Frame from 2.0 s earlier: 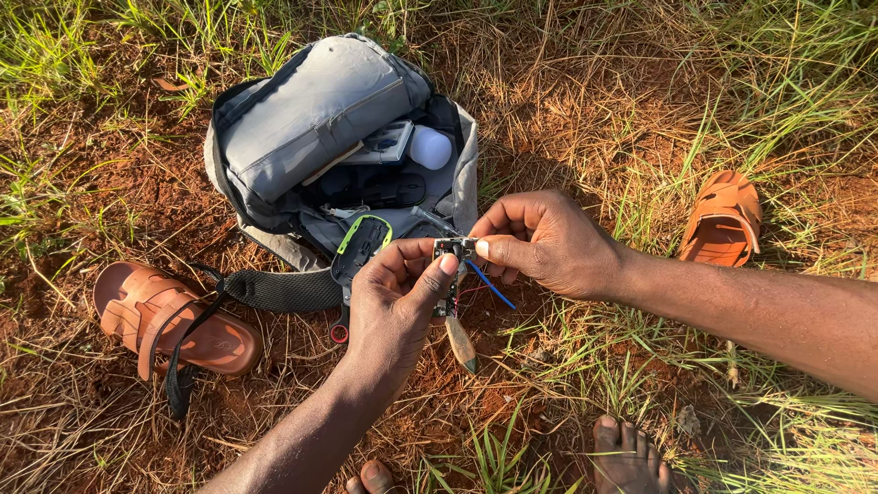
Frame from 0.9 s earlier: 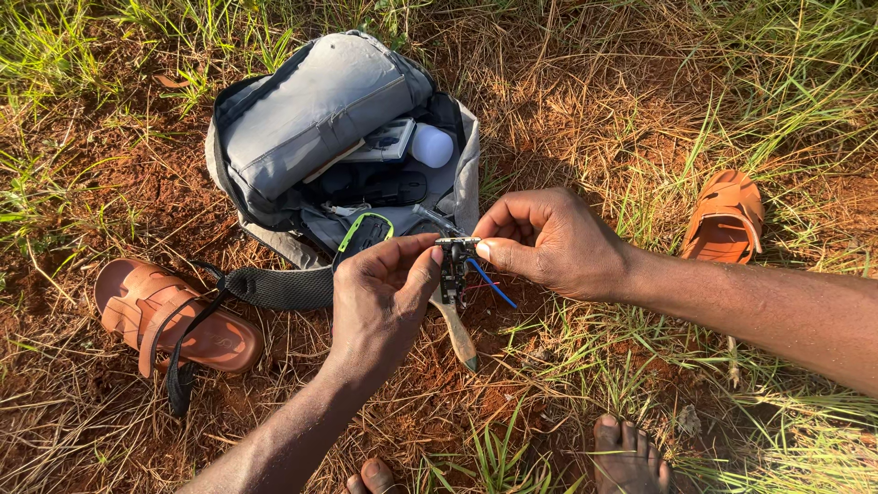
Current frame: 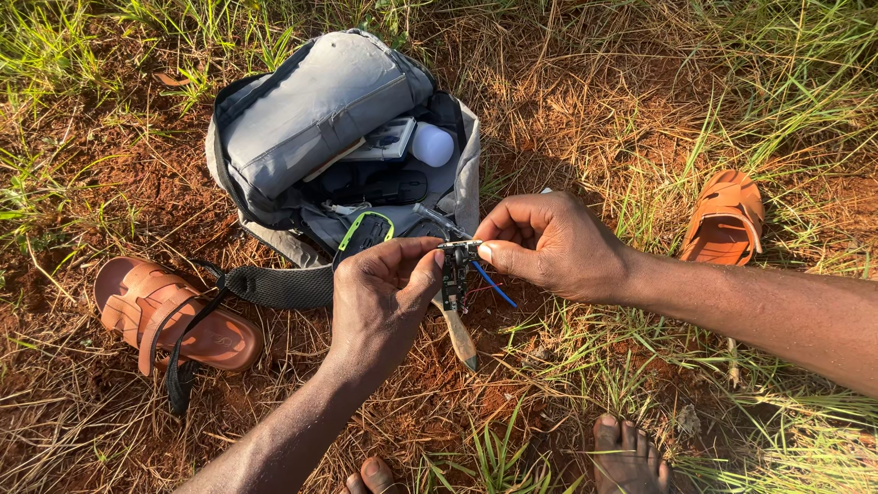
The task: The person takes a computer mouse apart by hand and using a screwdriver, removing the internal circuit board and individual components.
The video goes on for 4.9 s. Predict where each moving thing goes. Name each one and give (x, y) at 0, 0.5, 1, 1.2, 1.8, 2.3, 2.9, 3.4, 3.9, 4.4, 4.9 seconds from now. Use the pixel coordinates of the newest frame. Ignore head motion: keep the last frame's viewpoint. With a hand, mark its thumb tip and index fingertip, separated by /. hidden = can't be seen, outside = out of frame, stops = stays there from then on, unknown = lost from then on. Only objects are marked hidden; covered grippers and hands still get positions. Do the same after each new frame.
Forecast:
green mouse circuit board: (456, 273) (455, 251) (461, 232) (462, 240) (478, 241) (481, 242) (481, 239) (484, 244) (481, 239) (482, 242) (473, 241)
left hand: (438, 259)/(440, 247) (452, 258)/(453, 245) (449, 244)/(452, 226) (429, 244)/(425, 217) (431, 241)/(442, 232) (435, 239)/(439, 232) (429, 240)/(443, 217) (434, 245)/(454, 235) (429, 239)/(442, 223) (430, 238)/(438, 231) (415, 224)/(435, 241)
right hand: (485, 252)/(482, 251) (481, 245)/(477, 234) (476, 272)/(455, 195) (488, 258)/(451, 214) (502, 215)/(452, 229) (505, 216)/(457, 230) (503, 213)/(463, 223) (506, 220)/(472, 237) (506, 216)/(455, 221) (504, 221)/(455, 224) (477, 273)/(456, 199)

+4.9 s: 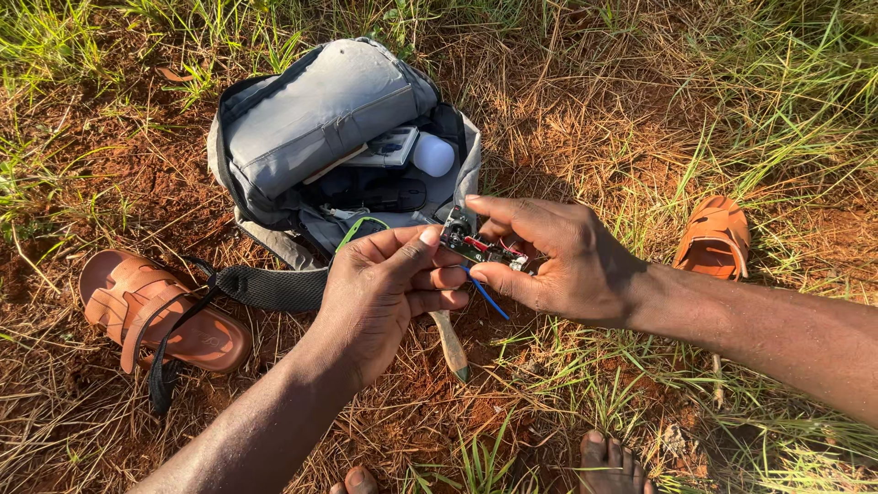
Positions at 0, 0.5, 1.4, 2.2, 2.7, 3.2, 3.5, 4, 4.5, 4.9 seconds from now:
green mouse circuit board: (483, 247) (482, 250) (485, 244) (488, 252) (485, 257) (484, 253) (485, 255) (484, 258) (480, 253) (468, 209)
left hand: (426, 227)/(444, 245) (430, 235)/(448, 244) (447, 248)/(450, 215) (451, 247)/(455, 228) (450, 244)/(449, 237) (433, 235)/(446, 236) (433, 237)/(449, 237) (435, 238)/(448, 238) (430, 235)/(445, 231) (382, 266)/(380, 258)
right hand: (486, 278)/(468, 205) (489, 284)/(474, 235) (515, 233)/(470, 226) (517, 242)/(465, 232) (512, 247)/(457, 235) (510, 241)/(468, 243) (512, 243)/(466, 240) (511, 243)/(467, 245) (502, 243)/(457, 233) (470, 228)/(470, 189)

